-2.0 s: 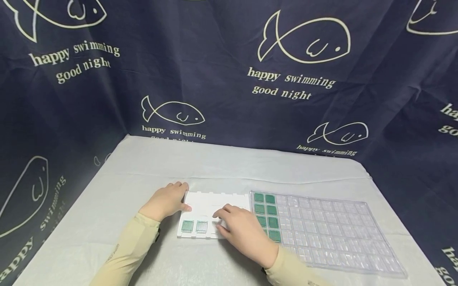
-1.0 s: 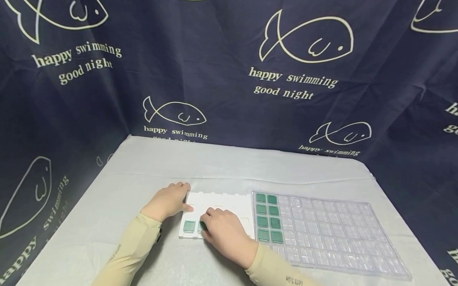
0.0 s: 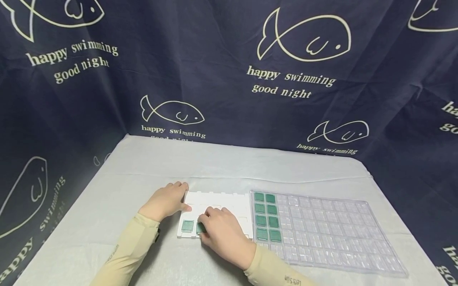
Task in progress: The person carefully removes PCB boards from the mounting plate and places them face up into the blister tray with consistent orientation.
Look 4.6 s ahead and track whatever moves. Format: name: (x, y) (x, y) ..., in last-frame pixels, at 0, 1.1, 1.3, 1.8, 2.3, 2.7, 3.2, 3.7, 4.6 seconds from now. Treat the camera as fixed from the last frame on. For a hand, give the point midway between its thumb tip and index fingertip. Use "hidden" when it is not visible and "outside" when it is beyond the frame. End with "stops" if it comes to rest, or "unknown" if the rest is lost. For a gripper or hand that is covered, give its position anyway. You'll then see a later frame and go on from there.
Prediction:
small green PCB board: (201, 228) (205, 232) (207, 232) (220, 238) (240, 243) (256, 246) (264, 248) stops
right hand: (206, 229) (210, 232) (213, 233) (223, 240) (242, 246) (257, 249) (266, 251) stops

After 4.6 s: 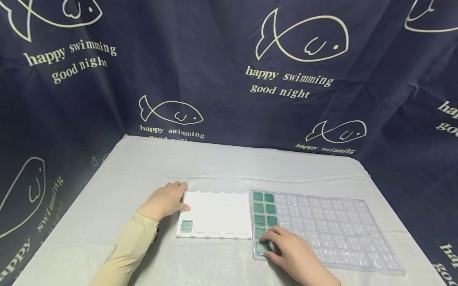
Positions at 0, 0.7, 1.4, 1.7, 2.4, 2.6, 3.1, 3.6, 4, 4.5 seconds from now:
right hand: (266, 250) (264, 243) (242, 229) (226, 224) (199, 220) (195, 224) (189, 220) (197, 218) (187, 220) (189, 221)

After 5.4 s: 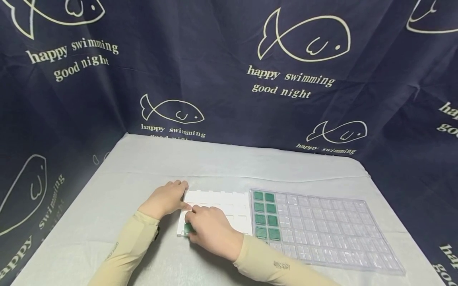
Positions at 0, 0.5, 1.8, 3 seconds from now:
small green PCB board: (189, 229) (199, 234) (248, 234) (277, 246)
right hand: (194, 230) (204, 235) (250, 238) (278, 250)

